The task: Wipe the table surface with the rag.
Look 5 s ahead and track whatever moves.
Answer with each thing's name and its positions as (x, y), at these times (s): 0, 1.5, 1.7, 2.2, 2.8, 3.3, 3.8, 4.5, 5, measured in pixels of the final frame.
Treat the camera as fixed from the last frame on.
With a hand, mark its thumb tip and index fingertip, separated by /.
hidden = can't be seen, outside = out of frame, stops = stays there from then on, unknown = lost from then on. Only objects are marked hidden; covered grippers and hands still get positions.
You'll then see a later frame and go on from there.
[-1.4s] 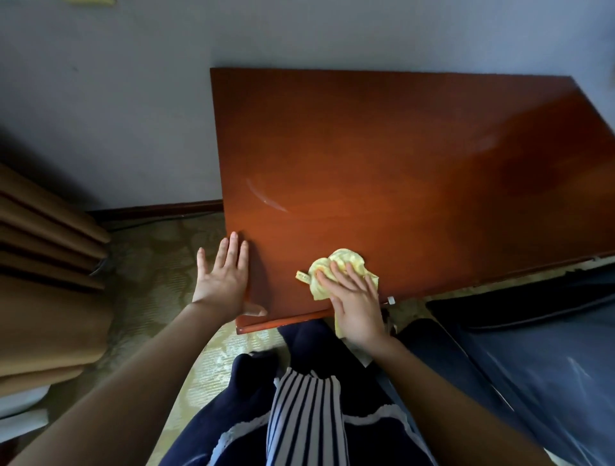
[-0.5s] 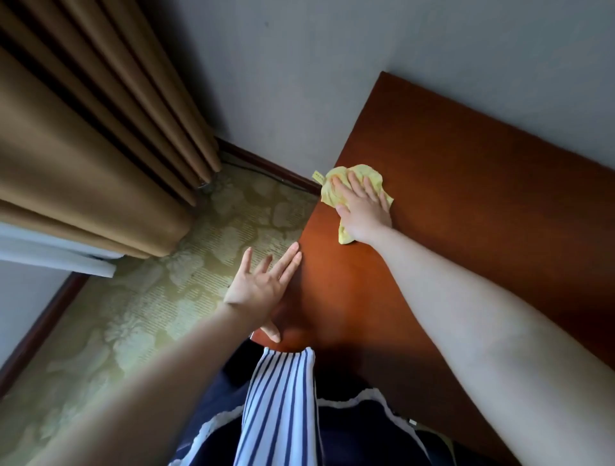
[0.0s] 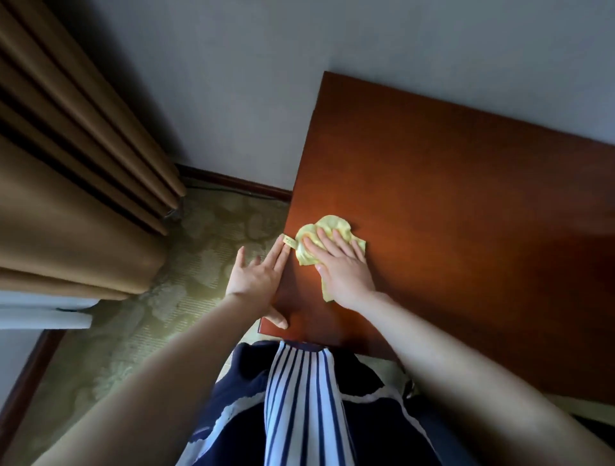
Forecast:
yellow cleaning rag: (330, 242) (339, 233) (307, 264) (371, 335) (464, 299) (373, 265) (389, 319) (428, 218) (357, 173)
left hand: (286, 326)/(286, 240) (287, 312)/(280, 240) (267, 311)/(253, 247) (301, 297)/(301, 241) (311, 297)/(309, 246) (304, 294)/(306, 249) (316, 279)/(321, 240) (323, 278)/(312, 213) (320, 274)/(309, 213)
right hand: (318, 259)/(306, 232) (324, 248)/(313, 223) (281, 288)/(275, 262) (355, 359)/(343, 333) (444, 295)/(449, 273) (355, 276)/(348, 251) (376, 339)/(368, 319) (415, 228)/(409, 208) (340, 185)/(329, 170)

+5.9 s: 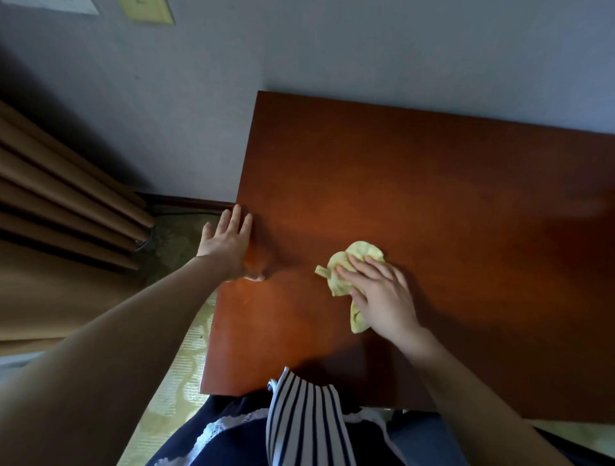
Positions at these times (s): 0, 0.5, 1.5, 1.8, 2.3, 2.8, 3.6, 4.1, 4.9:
yellow cleaning rag: (357, 272) (345, 178) (306, 220) (354, 205) (351, 134) (293, 105) (373, 191) (408, 271) (316, 361)
left hand: (264, 279)/(247, 209) (270, 261)/(245, 195) (279, 207)/(252, 169) (290, 225)/(268, 163) (292, 231)/(269, 162) (290, 228)/(268, 158) (304, 238)/(292, 179) (307, 318)/(330, 248) (268, 356)/(308, 278)
right hand: (349, 287)/(337, 265) (335, 189)/(328, 171) (301, 242)/(281, 232) (345, 222)/(332, 203) (336, 146)/(334, 126) (280, 115)/(268, 100) (363, 205)/(351, 185) (390, 279)/(390, 253) (297, 376)/(295, 343)

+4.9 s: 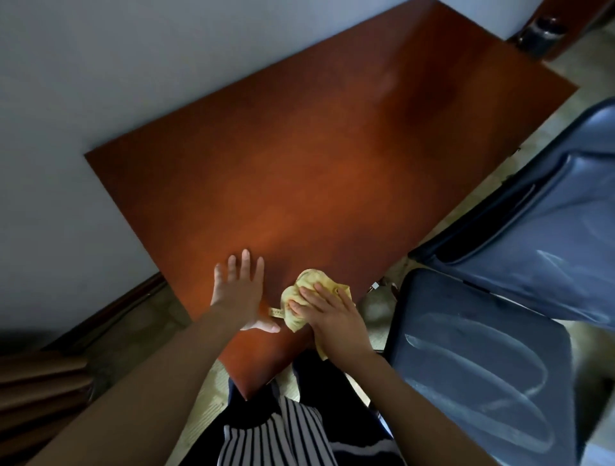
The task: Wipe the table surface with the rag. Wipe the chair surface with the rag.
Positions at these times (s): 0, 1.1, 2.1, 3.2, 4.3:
yellow cleaning rag: (313, 299) (374, 214) (346, 225) (317, 316) (395, 349)
left hand: (279, 328)/(258, 254) (295, 329)/(261, 253) (268, 329)/(243, 268) (294, 295)/(279, 278) (393, 285)/(425, 283)
right hand: (311, 320)/(290, 302) (365, 230)/(351, 205) (341, 235)/(322, 220) (332, 328)/(315, 337) (460, 319)/(410, 272)

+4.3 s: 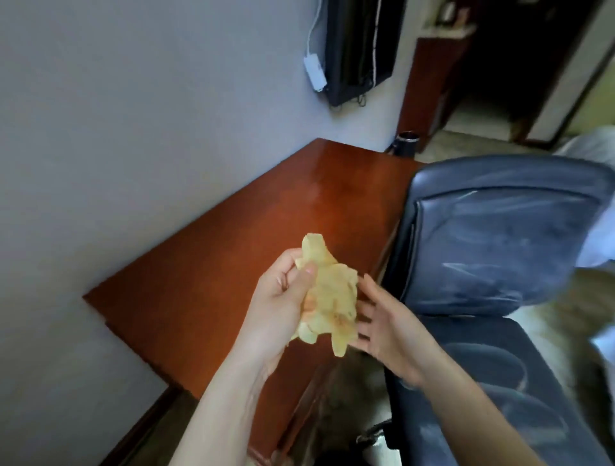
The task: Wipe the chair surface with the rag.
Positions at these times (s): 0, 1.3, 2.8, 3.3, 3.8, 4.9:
yellow cleaning rag: (327, 295) hidden outside outside outside outside

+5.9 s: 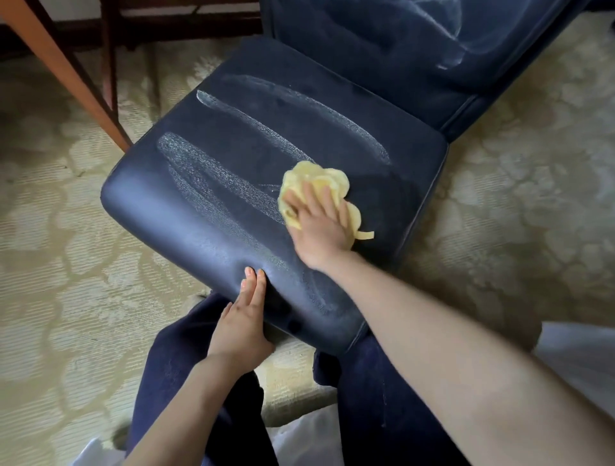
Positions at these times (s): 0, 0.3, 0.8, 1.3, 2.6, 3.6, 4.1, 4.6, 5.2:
yellow cleaning rag: (318, 200) (301, 256) (396, 221) (322, 188) (355, 213) (387, 227) (277, 184) (259, 245) (360, 179)
black leather swivel chair: (283, 183) (283, 178) (285, 180) (291, 178) (301, 189) (296, 184) stops
left hand: (272, 335)/(259, 262) (279, 340)/(269, 264) (325, 345)/(299, 271) (256, 294)/(241, 248) (246, 304)/(206, 260) (248, 296)/(186, 248) (245, 287)/(160, 249) (236, 294)/(163, 249) (222, 282)/(167, 250)
right hand: (290, 221)/(287, 197) (293, 294)/(272, 264) (388, 246)/(378, 222) (293, 202)/(294, 180) (333, 218)/(331, 209) (370, 250)/(367, 219) (250, 206)/(248, 179) (256, 284)/(235, 256) (336, 183)/(341, 176)

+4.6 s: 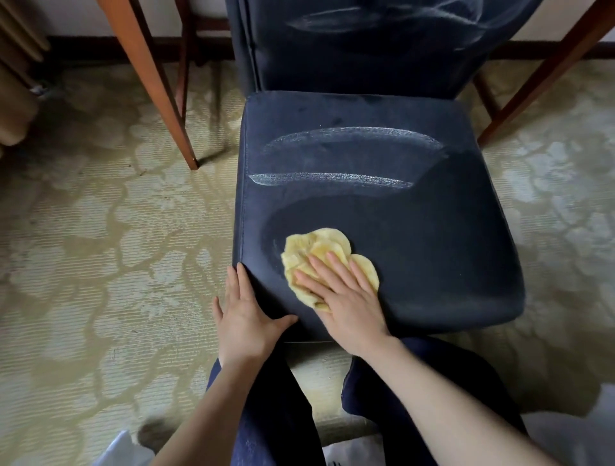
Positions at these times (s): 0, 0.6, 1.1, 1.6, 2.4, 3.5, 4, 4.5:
yellow cleaning rag: (325, 266) (428, 211) (279, 224) (337, 285) (463, 276) (325, 315) (448, 273) (376, 251)
left hand: (297, 312)/(235, 259) (287, 298)/(238, 260) (242, 306)/(238, 270) (251, 311)/(240, 267) (245, 322)/(247, 268) (246, 322)/(252, 262) (294, 311)/(272, 260) (306, 312)/(263, 258)
right hand: (319, 305)/(300, 274) (404, 212)/(405, 205) (250, 247)/(244, 220) (342, 322)/(315, 291) (427, 274)/(436, 252) (350, 332)/(317, 333) (470, 306)/(426, 283) (325, 269)/(333, 239)

